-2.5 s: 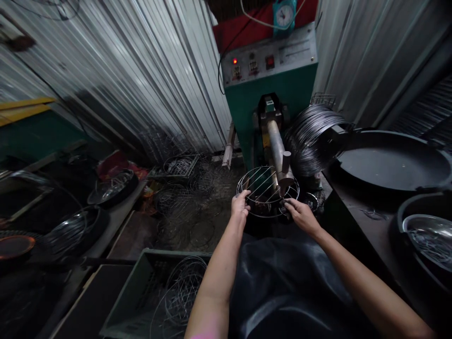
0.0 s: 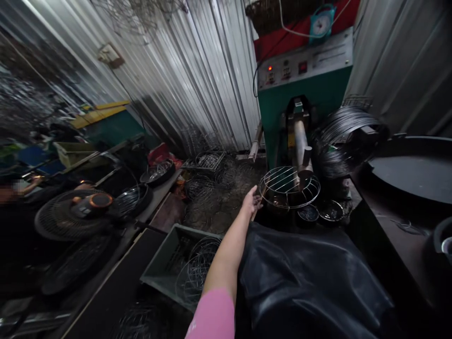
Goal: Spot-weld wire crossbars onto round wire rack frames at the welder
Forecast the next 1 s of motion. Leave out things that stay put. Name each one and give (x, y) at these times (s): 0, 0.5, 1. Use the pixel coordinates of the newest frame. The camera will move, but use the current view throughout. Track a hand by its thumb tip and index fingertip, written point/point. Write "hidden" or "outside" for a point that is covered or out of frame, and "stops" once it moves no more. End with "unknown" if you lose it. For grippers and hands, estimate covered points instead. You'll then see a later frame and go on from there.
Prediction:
left hand: (255, 187)/(257, 192) (268, 184)/(265, 186) unknown

